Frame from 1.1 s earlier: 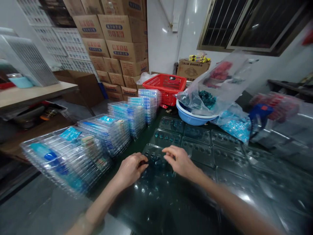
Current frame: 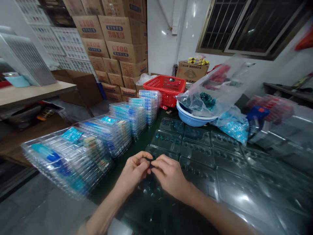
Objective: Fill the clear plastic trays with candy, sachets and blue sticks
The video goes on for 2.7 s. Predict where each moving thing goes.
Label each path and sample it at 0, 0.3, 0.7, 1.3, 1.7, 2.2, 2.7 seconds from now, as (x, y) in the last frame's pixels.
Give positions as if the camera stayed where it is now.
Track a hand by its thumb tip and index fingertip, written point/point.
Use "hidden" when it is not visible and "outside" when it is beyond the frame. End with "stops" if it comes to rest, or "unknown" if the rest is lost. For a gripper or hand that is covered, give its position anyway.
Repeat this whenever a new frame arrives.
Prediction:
small teal candy: (151, 164) (151, 158) (148, 151) (148, 154) hidden hidden hidden
left hand: (150, 161)/(152, 159) (150, 160)/(151, 160) (147, 148)/(149, 154) (141, 162)/(142, 164) (148, 164)/(154, 162) (154, 156)/(154, 156) (155, 151)/(157, 143)
right hand: (155, 168)/(150, 168) (154, 157)/(155, 161) (150, 153)/(149, 148) (151, 153)/(150, 151) (150, 153)/(150, 154) (155, 160)/(152, 156) (158, 157)/(155, 152)

